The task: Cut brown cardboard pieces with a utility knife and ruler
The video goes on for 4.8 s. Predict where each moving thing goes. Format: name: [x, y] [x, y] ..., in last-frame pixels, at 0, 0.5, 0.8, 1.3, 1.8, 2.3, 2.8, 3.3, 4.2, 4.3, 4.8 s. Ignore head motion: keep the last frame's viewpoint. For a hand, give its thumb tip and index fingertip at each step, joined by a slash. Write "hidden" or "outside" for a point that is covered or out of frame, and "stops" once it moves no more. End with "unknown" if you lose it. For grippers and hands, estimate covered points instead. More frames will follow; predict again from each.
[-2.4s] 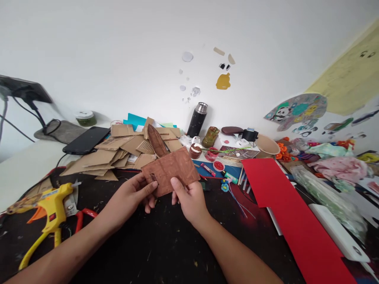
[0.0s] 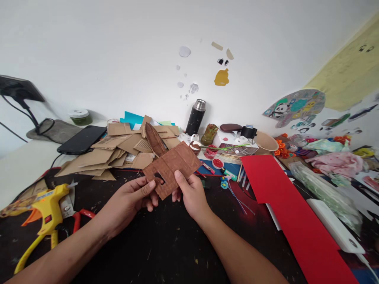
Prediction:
brown cardboard piece with slot: [172, 169] [171, 168] [190, 158] [186, 161] [189, 159] [187, 160] [185, 161] [185, 161] [182, 160] [180, 163] [169, 159]
left hand: [159, 183]/[159, 187] [158, 181]/[158, 186] [159, 186]/[154, 178] [154, 194]/[155, 193] [135, 189]/[138, 192] [118, 184]/[118, 184] [121, 189]/[121, 189] [129, 189]/[131, 191] [166, 168]/[161, 178] [161, 166]/[156, 177] [163, 178]/[160, 181]
right hand: [175, 170]/[173, 184] [169, 175]/[167, 186] [185, 163]/[178, 175] [182, 164]/[180, 180] [184, 164]/[177, 176] [182, 165]/[176, 176] [179, 166]/[175, 179] [179, 166]/[177, 180] [178, 167]/[173, 178] [174, 170]/[171, 182] [181, 166]/[179, 183]

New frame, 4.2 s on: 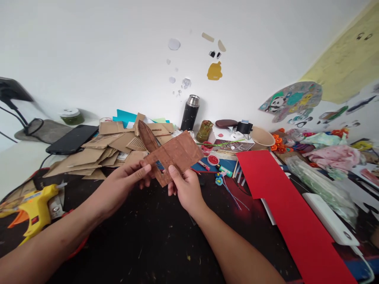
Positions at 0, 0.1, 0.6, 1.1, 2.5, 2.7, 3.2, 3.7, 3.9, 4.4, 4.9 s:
brown cardboard piece with slot: [174, 157] [172, 159] [160, 156] [155, 152] [166, 166] [162, 163] [154, 156] [165, 166] [164, 164] [166, 166] [162, 162]
left hand: [156, 165]/[152, 175] [151, 164]/[148, 175] [154, 175]/[152, 179] [151, 172]/[149, 176] [157, 185]/[155, 185] [156, 184]/[155, 181] [155, 179]/[152, 174] [156, 186]/[155, 185] stops
right hand: [168, 164]/[165, 176] [164, 167]/[163, 180] [172, 163]/[171, 180] [168, 165]/[170, 181] [162, 173]/[164, 174] [161, 173]/[164, 175] [160, 172]/[163, 175] [161, 173]/[164, 175] [162, 172]/[164, 175] [158, 175]/[163, 175] [158, 174]/[163, 175]

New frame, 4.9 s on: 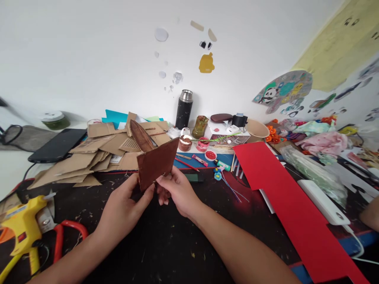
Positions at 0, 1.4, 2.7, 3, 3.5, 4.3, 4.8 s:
brown cardboard piece with slot: [158, 163] [143, 148] [131, 155] [127, 154] [126, 154] [134, 160] [135, 159]
left hand: [154, 186]/[152, 183] [147, 172]/[146, 174] [139, 174]/[144, 160] [140, 169]/[143, 175] [134, 171]/[139, 175] [143, 180]/[142, 193] [143, 180]/[141, 193]
right hand: [154, 175]/[160, 175] [163, 166]/[163, 173] [156, 181]/[147, 169] [151, 186]/[144, 172] [166, 164]/[164, 171] [166, 163]/[166, 178] [162, 167]/[163, 176]

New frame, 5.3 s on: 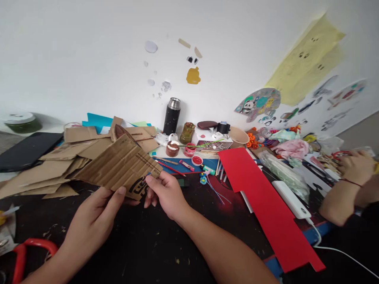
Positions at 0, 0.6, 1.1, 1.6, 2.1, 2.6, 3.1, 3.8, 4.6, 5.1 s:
brown cardboard piece with slot: [120, 168] [109, 161] [114, 164] [120, 164] [109, 160] [87, 151] [104, 156] [114, 158] [116, 163] [117, 165]
pink lighter: [187, 166] hidden hidden [175, 170] [132, 184] [132, 186] [134, 188] [139, 186] [147, 179] [147, 181]
left hand: [132, 188]/[127, 200] [122, 181]/[124, 189] [125, 182]/[122, 187] [120, 176]/[122, 182] [109, 172]/[115, 167] [96, 164]/[98, 168] [107, 172]/[109, 186] [119, 177]/[118, 192] [122, 183]/[121, 197] [123, 185]/[121, 199]
right hand: [146, 176]/[148, 183] [175, 169]/[175, 171] [183, 166]/[185, 164] [172, 162]/[172, 167] [130, 181]/[139, 181] [119, 195]/[124, 195] [128, 189]/[126, 199] [134, 183]/[141, 200] [137, 180]/[147, 194] [136, 180]/[148, 194]

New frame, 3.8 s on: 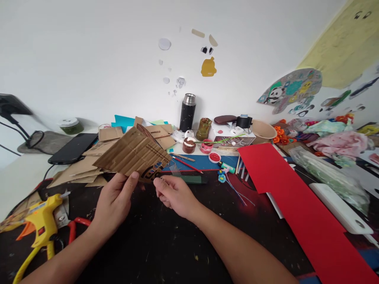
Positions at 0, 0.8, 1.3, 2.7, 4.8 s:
brown cardboard piece with slot: [135, 154] [137, 158] [138, 159] [127, 155] hidden
pink lighter: [158, 181] [165, 174] [165, 176] [172, 169] [146, 196]
dark green utility knife: [189, 179] [189, 179] [189, 179] [189, 179] [174, 181]
left hand: [140, 171]/[140, 185] [143, 177]/[142, 189] [143, 178]/[142, 192] [133, 171]/[133, 185] unknown
right hand: [153, 177]/[160, 194] [156, 175]/[166, 188] [155, 175]/[166, 189] [164, 168]/[172, 180] [178, 186]/[176, 177]

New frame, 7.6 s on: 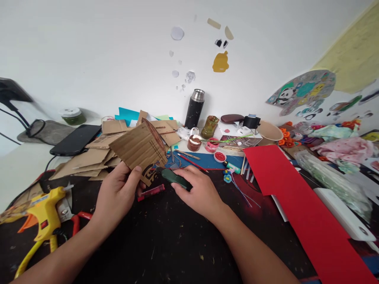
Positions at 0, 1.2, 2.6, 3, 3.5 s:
brown cardboard piece with slot: [139, 151] [147, 156] [149, 158] [148, 156] [137, 145]
left hand: [144, 166]/[140, 176] [147, 170]/[142, 183] [147, 170]/[141, 184] [146, 168]/[141, 181] [141, 160]/[140, 172]
right hand: [174, 184]/[170, 174] [176, 183]/[173, 174] [174, 186]/[171, 177] [171, 190]/[168, 182] [177, 173]/[169, 175]

